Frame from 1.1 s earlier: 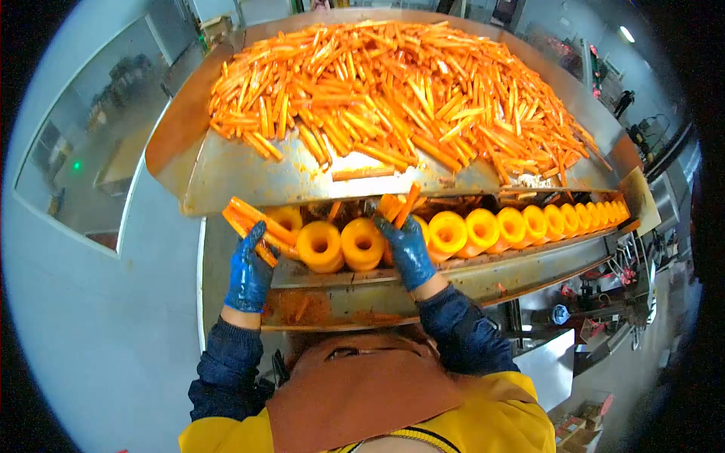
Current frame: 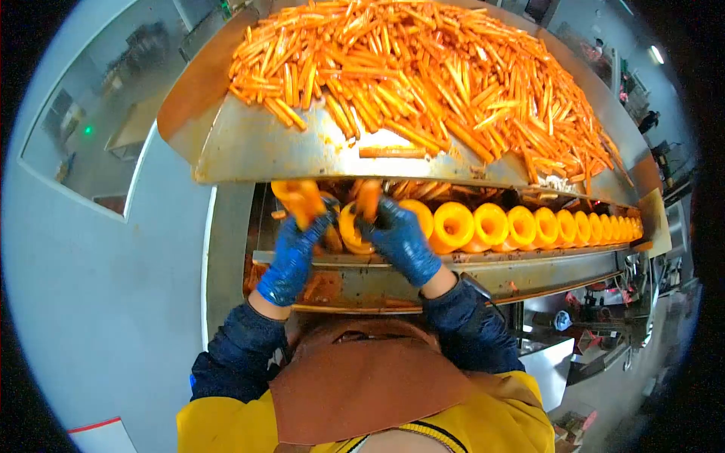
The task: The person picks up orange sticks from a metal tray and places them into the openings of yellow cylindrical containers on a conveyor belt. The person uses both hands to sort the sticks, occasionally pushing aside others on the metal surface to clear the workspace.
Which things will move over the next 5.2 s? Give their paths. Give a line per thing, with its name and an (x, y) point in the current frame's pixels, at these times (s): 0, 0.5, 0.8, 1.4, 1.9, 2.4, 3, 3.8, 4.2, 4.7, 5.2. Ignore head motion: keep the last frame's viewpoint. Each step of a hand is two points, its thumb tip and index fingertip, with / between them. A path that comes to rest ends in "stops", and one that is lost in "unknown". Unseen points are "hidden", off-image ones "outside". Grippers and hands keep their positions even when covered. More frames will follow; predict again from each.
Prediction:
bunch of orange sticks: (304, 204) (316, 199) (361, 211) (332, 200) (299, 182) hidden hidden hidden hidden hidden hidden
large pile of orange sticks: (413, 77) (413, 77) (413, 77) (413, 77) (413, 77) (413, 77) (397, 67) (409, 98) (411, 104) stops
bunch of orange sticks: hidden hidden hidden hidden hidden hidden hidden hidden hidden (455, 116) (474, 145)
left hand: (323, 216)/(324, 201) (327, 206)/(329, 199) (362, 219)/(354, 206) (340, 211)/(333, 202) (322, 186)/(318, 175) (310, 173)/(309, 151) (291, 60)/(275, 44) (360, 90)/(357, 69) (267, 67)/(277, 69) (248, 104)/(272, 97) (341, 136)/(345, 121)
right hand: (357, 222)/(361, 203) (370, 214)/(377, 193) (364, 223)/(367, 198) (381, 218)/(385, 201) (384, 221)/(387, 204) (403, 179)/(402, 163) (486, 78)/(497, 71) (441, 94)/(441, 76) (448, 122)/(458, 99) (443, 117)/(445, 98) (463, 135)/(455, 121)

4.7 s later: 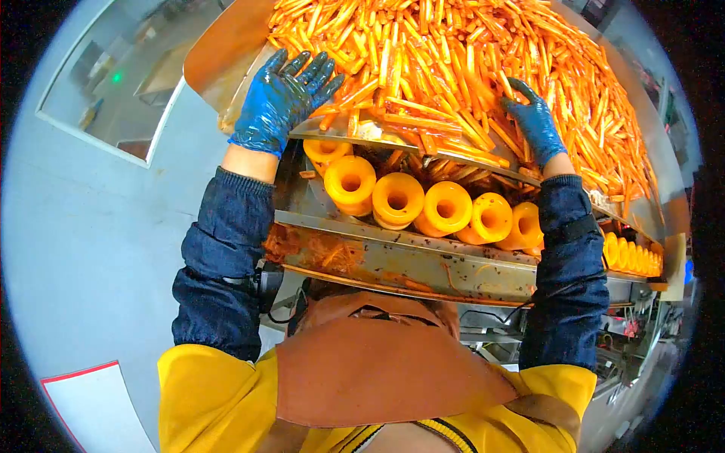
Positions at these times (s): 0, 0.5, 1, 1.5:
bunch of orange sticks: (512, 104) (534, 142) (436, 196) (420, 192)
small bunch of orange sticks: hidden hidden (461, 212) (543, 210)
left hand: (284, 54)/(312, 50) (388, 103)/(394, 86) (414, 149)/(414, 128) (430, 185)/(420, 135)
right hand: (499, 102)/(504, 82) (527, 129)/(517, 110) (443, 227)/(461, 181) (543, 209)/(552, 191)

